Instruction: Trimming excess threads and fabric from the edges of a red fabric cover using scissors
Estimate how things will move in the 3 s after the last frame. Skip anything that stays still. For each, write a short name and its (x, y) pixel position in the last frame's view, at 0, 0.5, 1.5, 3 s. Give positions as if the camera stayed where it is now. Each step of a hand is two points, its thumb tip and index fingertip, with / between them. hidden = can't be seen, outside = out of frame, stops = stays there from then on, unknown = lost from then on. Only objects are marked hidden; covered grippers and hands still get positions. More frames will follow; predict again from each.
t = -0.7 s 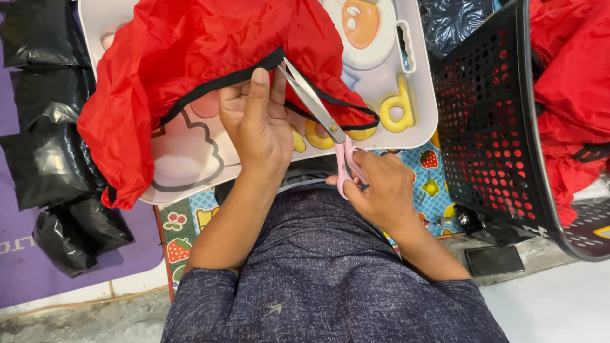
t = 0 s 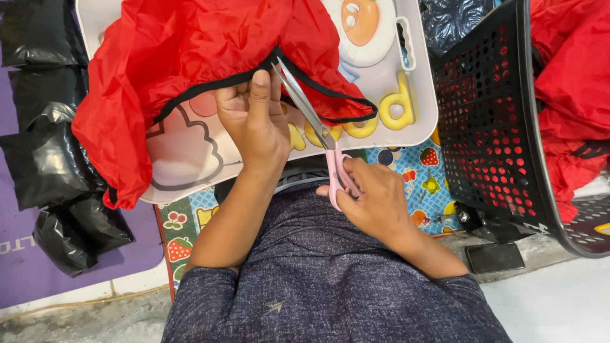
pink-handled scissors: (324, 135) (327, 134) (326, 130) (487, 133)
left hand: (261, 77)/(243, 59) (260, 75)/(253, 65) (263, 78)/(253, 64) (264, 67)/(230, 45)
right hand: (326, 186)/(346, 178) (323, 177)/(349, 177) (317, 170)/(349, 181) (447, 146)/(459, 156)

